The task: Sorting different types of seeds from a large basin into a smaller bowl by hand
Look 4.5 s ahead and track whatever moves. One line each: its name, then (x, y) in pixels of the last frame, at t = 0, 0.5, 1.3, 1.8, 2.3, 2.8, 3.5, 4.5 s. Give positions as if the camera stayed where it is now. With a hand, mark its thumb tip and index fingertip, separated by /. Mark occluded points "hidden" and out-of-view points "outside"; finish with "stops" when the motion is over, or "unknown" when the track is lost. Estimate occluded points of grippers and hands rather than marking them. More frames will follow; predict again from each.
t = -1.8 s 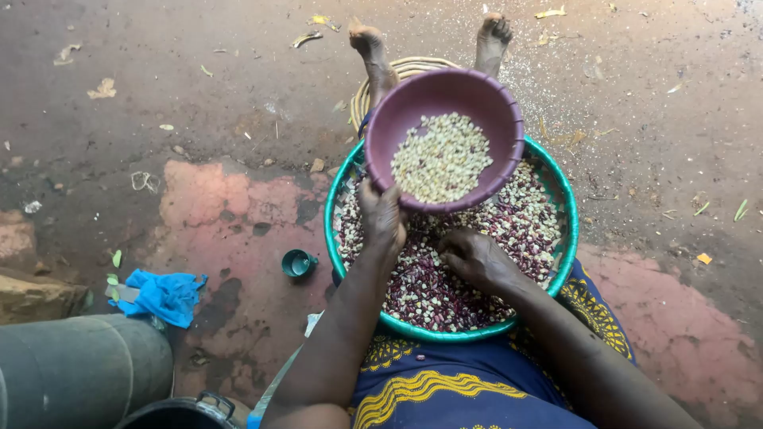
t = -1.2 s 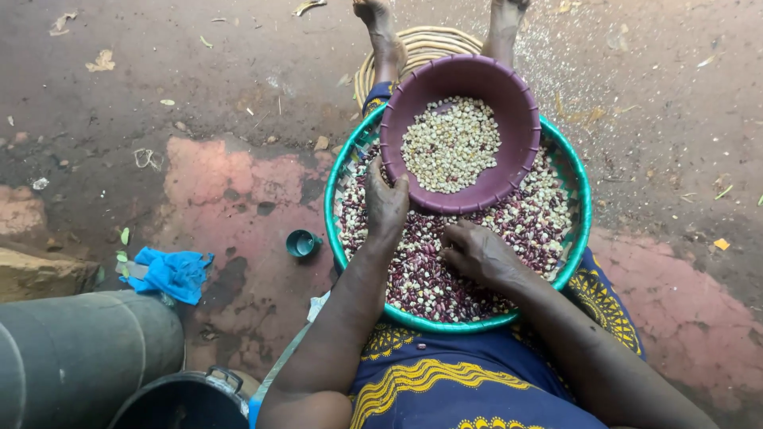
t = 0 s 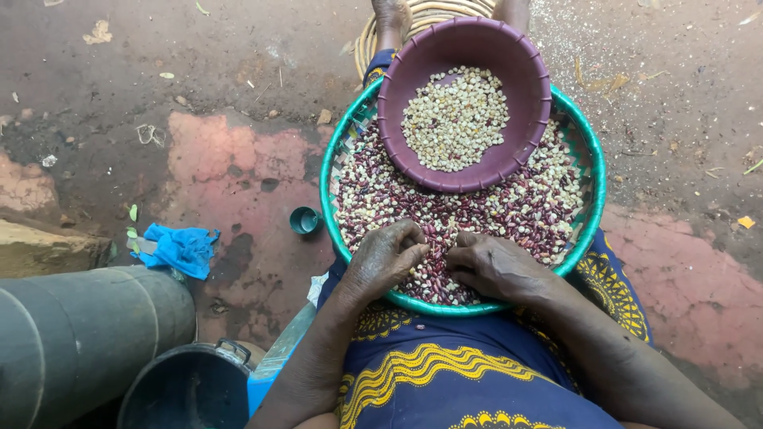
left hand: (425, 251)/(426, 246) (420, 260)/(423, 258) (423, 254)/(427, 251) (430, 267)/(428, 260) (428, 266)/(420, 258) (442, 247)/(450, 238) (390, 200)/(405, 207) (440, 239)/(436, 239)
right hand: (454, 277)/(455, 271) (465, 239)/(455, 244) (460, 255)/(454, 243) (459, 260)/(456, 250) (456, 254)/(463, 251) (464, 240)/(461, 236) (462, 239)/(491, 219) (453, 219)/(450, 210)

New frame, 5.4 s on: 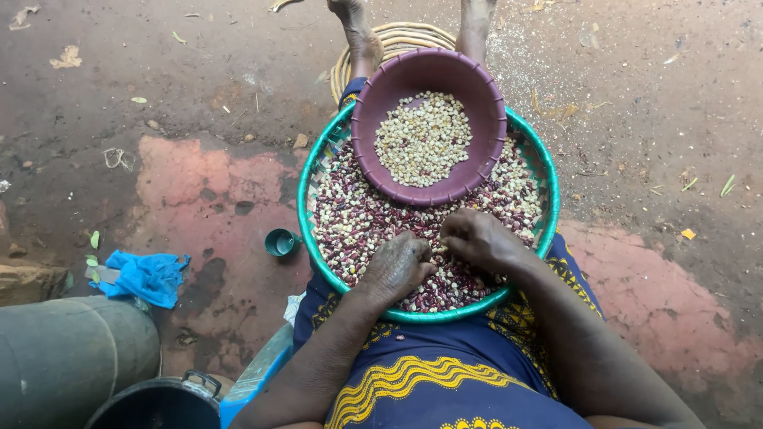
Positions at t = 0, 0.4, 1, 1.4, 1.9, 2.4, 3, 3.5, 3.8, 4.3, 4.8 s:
left hand: (434, 268)/(426, 262) (426, 260)/(421, 261) (432, 271)/(431, 269) (433, 270)/(433, 270) (438, 271)/(439, 268) (434, 258)/(425, 261) (423, 233)/(426, 243) (433, 273)/(431, 268) stops
right hand: (447, 245)/(446, 241) (434, 249)/(434, 242) (448, 272)/(446, 269) (443, 275)/(450, 268) (455, 276)/(454, 268) (454, 250)/(459, 242) (446, 273)/(445, 265) (454, 238)/(454, 241) (457, 246)/(457, 239) (453, 256)/(456, 248) (464, 229)/(444, 222)

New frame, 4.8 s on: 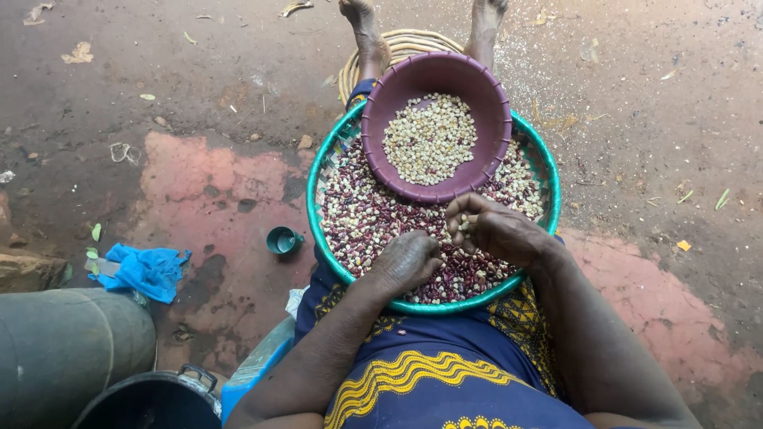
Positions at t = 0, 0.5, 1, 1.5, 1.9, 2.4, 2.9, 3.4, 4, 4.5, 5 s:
left hand: (440, 263)/(435, 260) (429, 235)/(429, 238) (438, 269)/(437, 264) (419, 214)/(434, 216) (314, 178)/(332, 187) (313, 188)/(333, 197) (406, 234)/(404, 231) (435, 256)/(432, 253) (423, 244)/(422, 238) (425, 258)/(420, 256) (417, 248)/(419, 244)
right hand: (468, 223)/(449, 217) (444, 270)/(444, 263) (452, 267)/(450, 260) (428, 232)/(409, 219) (390, 240)/(382, 221) (359, 277)/(353, 252) (472, 247)/(457, 244) (463, 237)/(457, 228) (439, 247)/(437, 237) (448, 227)/(442, 222) (434, 242)/(428, 234)

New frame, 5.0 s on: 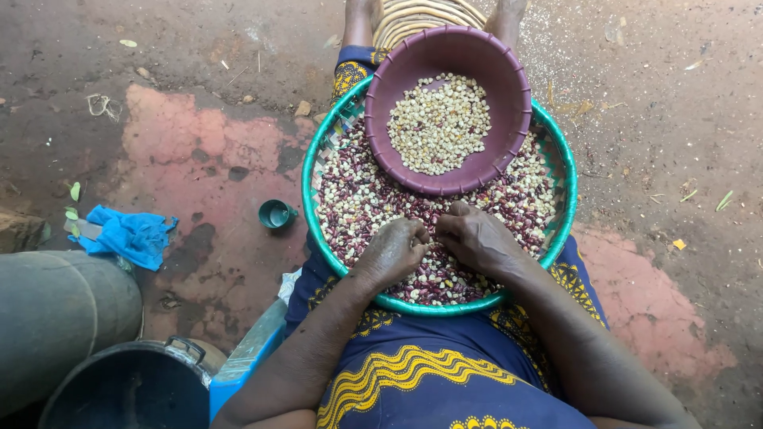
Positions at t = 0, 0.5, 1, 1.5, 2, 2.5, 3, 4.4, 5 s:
left hand: (425, 250)/(427, 245) (428, 249)/(424, 247) (410, 228)/(415, 225) (415, 231)/(415, 236) (405, 244)/(405, 244) (419, 246)/(414, 247) (422, 241)/(422, 248) (428, 246)/(428, 248) (428, 259)/(427, 257)
right hand: (442, 242)/(437, 234) (438, 235)/(438, 234) (429, 242)/(424, 239) (433, 243)/(435, 235) (425, 262)/(426, 253) (446, 226)/(446, 236) (431, 283)/(427, 272) (449, 266)/(450, 254) (442, 265)/(443, 256)

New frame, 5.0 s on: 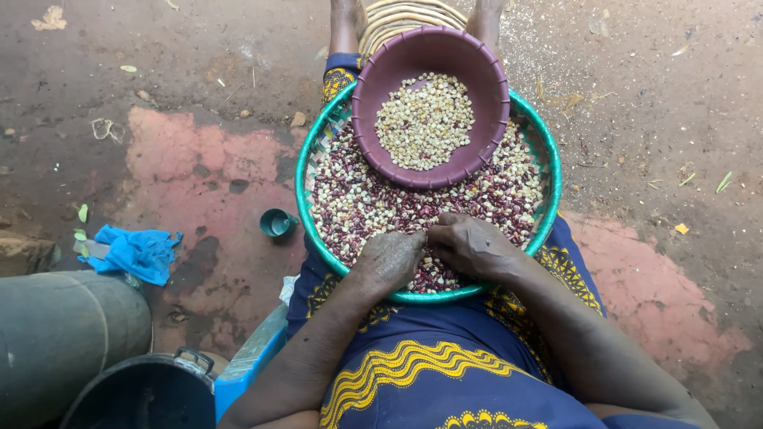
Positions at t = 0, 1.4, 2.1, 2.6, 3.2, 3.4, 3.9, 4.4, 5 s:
left hand: (419, 250)/(419, 249) (415, 215)/(423, 220) (357, 173)/(374, 187) (368, 181)/(382, 192) (371, 182)/(384, 193) (373, 182)/(384, 193) (365, 178)/(382, 195) stops
right hand: (434, 255)/(434, 246) (457, 209)/(452, 208) (411, 284)/(406, 257) (455, 227)/(446, 226) (425, 225)/(425, 213) (441, 210)/(435, 200) (418, 230)/(420, 221) (409, 223)/(405, 213) (411, 239)/(409, 226)

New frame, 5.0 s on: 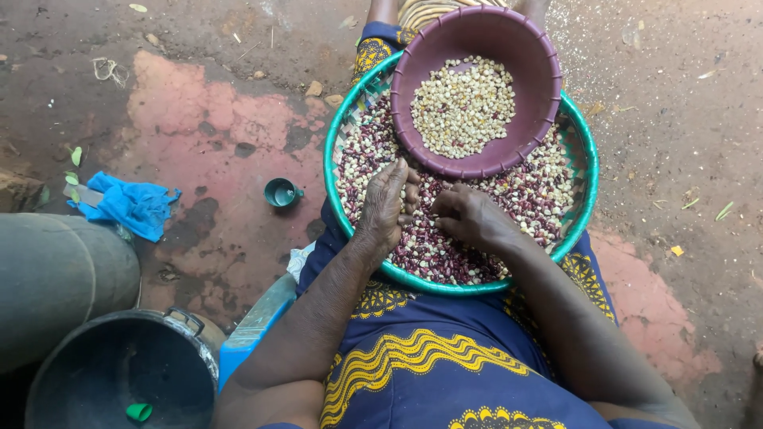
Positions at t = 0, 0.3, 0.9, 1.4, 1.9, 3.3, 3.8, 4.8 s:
left hand: (403, 159)/(418, 177) (402, 160)/(418, 178) (404, 160)/(418, 179) (399, 160)/(414, 177) (399, 159)/(414, 177) (400, 159)/(414, 177) (432, 172)/(443, 199) (397, 160)/(411, 176)
right hand: (440, 228)/(439, 215) (441, 220)/(441, 215) (429, 229)/(434, 225) (433, 258)/(434, 244) (446, 212)/(447, 220) (431, 252)/(432, 244) (471, 192)/(467, 193) (483, 256)/(466, 268)

